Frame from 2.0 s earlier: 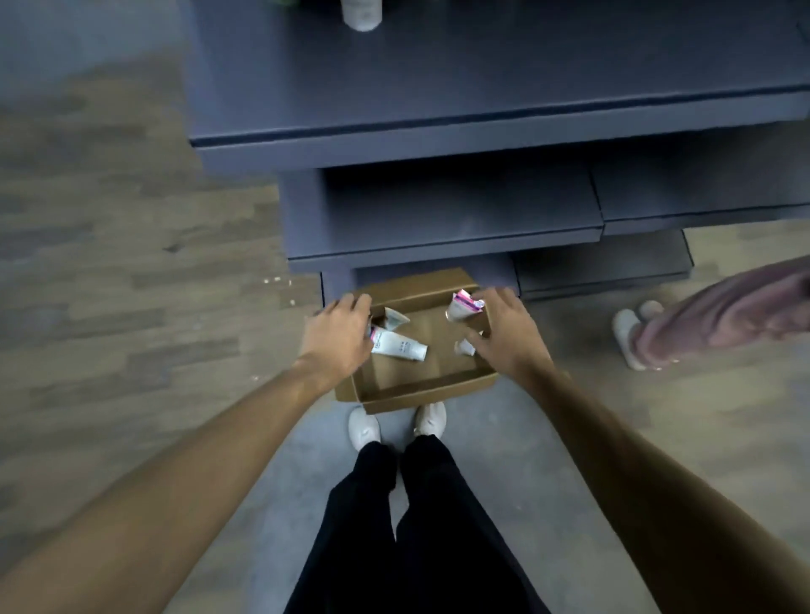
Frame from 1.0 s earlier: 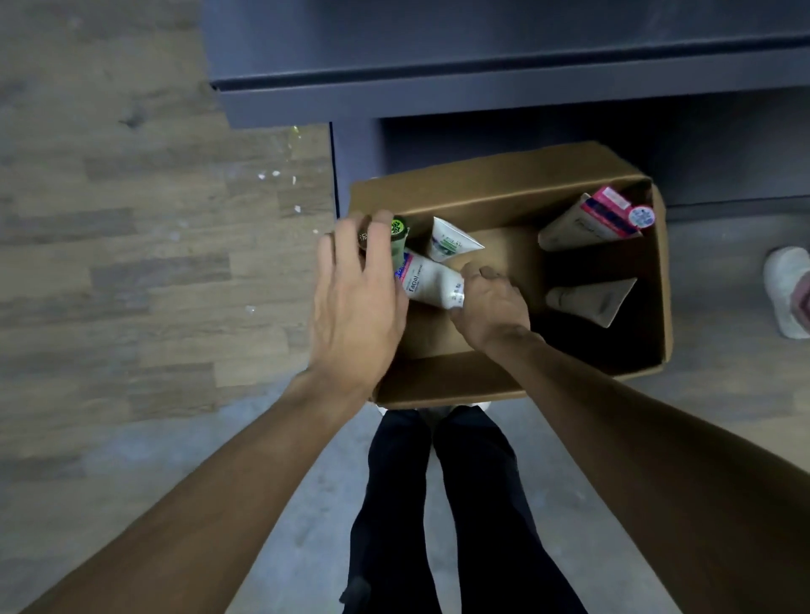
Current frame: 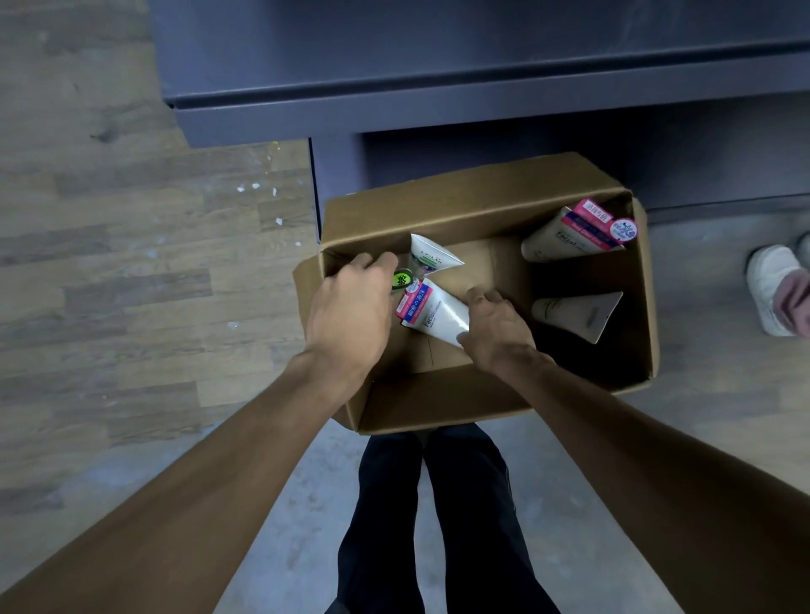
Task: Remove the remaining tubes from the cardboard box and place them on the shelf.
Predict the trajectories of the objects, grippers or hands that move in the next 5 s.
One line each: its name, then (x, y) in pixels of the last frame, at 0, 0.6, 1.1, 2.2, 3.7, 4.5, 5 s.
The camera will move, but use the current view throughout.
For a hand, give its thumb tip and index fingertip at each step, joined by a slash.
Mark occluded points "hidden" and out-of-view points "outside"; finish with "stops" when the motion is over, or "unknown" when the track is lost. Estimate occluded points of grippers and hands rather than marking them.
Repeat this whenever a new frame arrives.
white facial wash tube with pink and blue top: (435, 313) (474, 317) hidden hidden hidden hidden hidden
left hand: (389, 290)/(388, 266) (367, 279)/(380, 255) unknown
right hand: (461, 336)/(473, 298) (479, 356)/(504, 339) unknown

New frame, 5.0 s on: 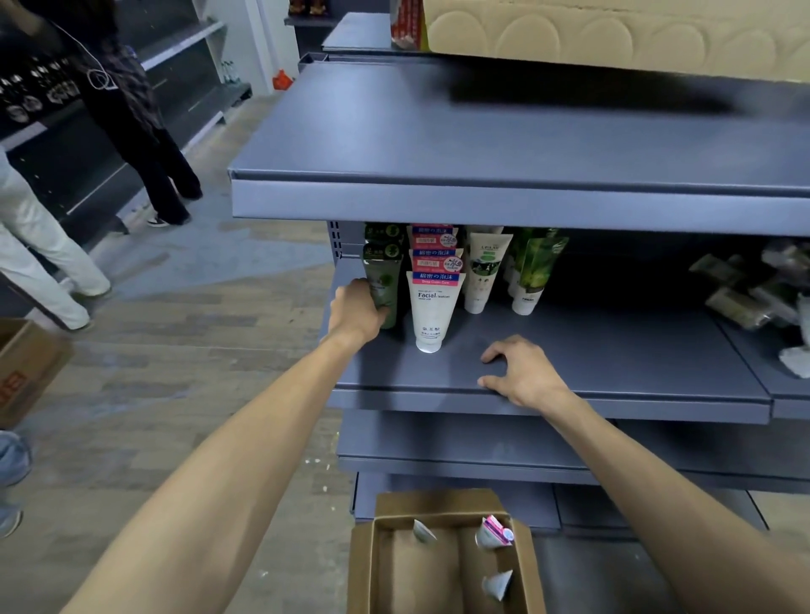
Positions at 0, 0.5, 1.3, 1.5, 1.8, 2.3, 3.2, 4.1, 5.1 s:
white tube with green and black label: (423, 532) (423, 532) (423, 532) (423, 532) (423, 532) (423, 532) (436, 544) (442, 528) (435, 381)
bright green tube with white cap: (497, 585) (497, 585) (497, 585) (497, 585) (497, 585) (497, 585) (479, 572) (488, 542) (516, 384)
left hand: (383, 306)/(375, 302) (393, 324)/(370, 310) (386, 447)/(383, 429) (403, 507)/(398, 486) (408, 560)/(404, 544) (405, 596)/(404, 569) (429, 541)/(432, 532) (433, 525)/(436, 514) (418, 368)/(406, 376)
right hand: (480, 380)/(484, 362) (481, 381)/(486, 362) (484, 510)/(480, 485) (521, 611)/(515, 577) outside outside (497, 581)/(489, 572) (493, 546)/(492, 530) (523, 384)/(538, 364)

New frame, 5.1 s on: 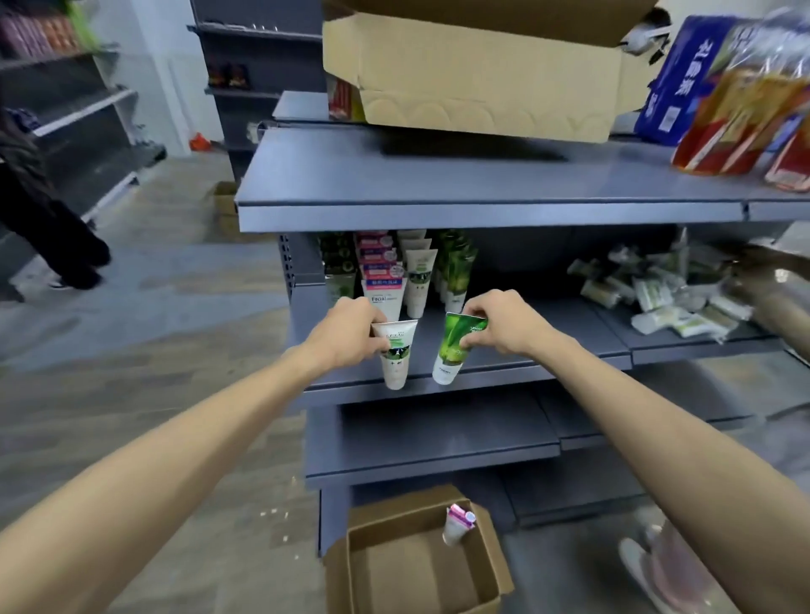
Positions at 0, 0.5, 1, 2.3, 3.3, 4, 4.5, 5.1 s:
white tube with green and black label: (396, 352) (444, 334) (450, 325) (432, 302) (424, 290) stops
bright green tube with white cap: (454, 346) (489, 325) (488, 323) (470, 301) (463, 292) stops
left hand: (382, 345)/(374, 350) (428, 329)/(421, 332) (438, 320)/(436, 317) (434, 327)/(425, 329) (428, 315)/(416, 317) (429, 316)/(416, 318) (438, 338)/(422, 324) (418, 369)/(406, 363)
right hand: (459, 346)/(467, 330) (491, 323)/(493, 309) (491, 318)/(486, 302) (467, 321)/(478, 312) (461, 310)/(471, 303) (461, 310)/(470, 303) (462, 318)/(473, 305) (471, 365)/(477, 348)

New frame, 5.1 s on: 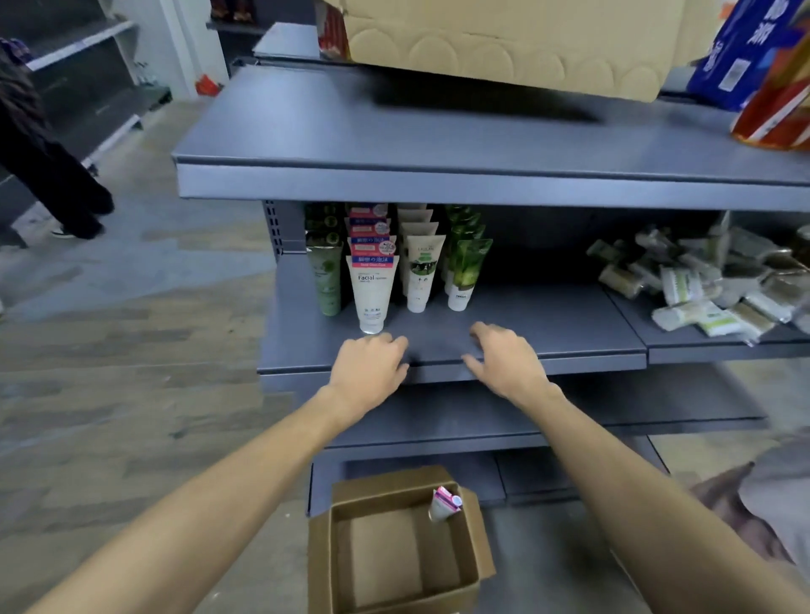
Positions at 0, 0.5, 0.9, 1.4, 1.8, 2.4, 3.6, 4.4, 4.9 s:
white facial wash tube with pink and blue top: (444, 504) (444, 504) (444, 504) (444, 504) (437, 509) (415, 468) (387, 312) (374, 315) (375, 316)
left hand: (405, 358)/(393, 350) (380, 423)/(367, 413) (368, 492)/(357, 477) (375, 520)/(366, 508) (380, 531)/(372, 521) (379, 480)/(378, 458) (377, 344)/(378, 314) (372, 340)/(367, 313) (373, 342)/(368, 315)
right hand: (466, 355)/(475, 337) (458, 443)/(467, 424) (459, 510)/(460, 492) (448, 505)/(449, 491) (448, 505)/(444, 506) (429, 451)/(427, 449) (396, 303)/(397, 270) (385, 312)/(392, 304) (381, 316)/(388, 300)

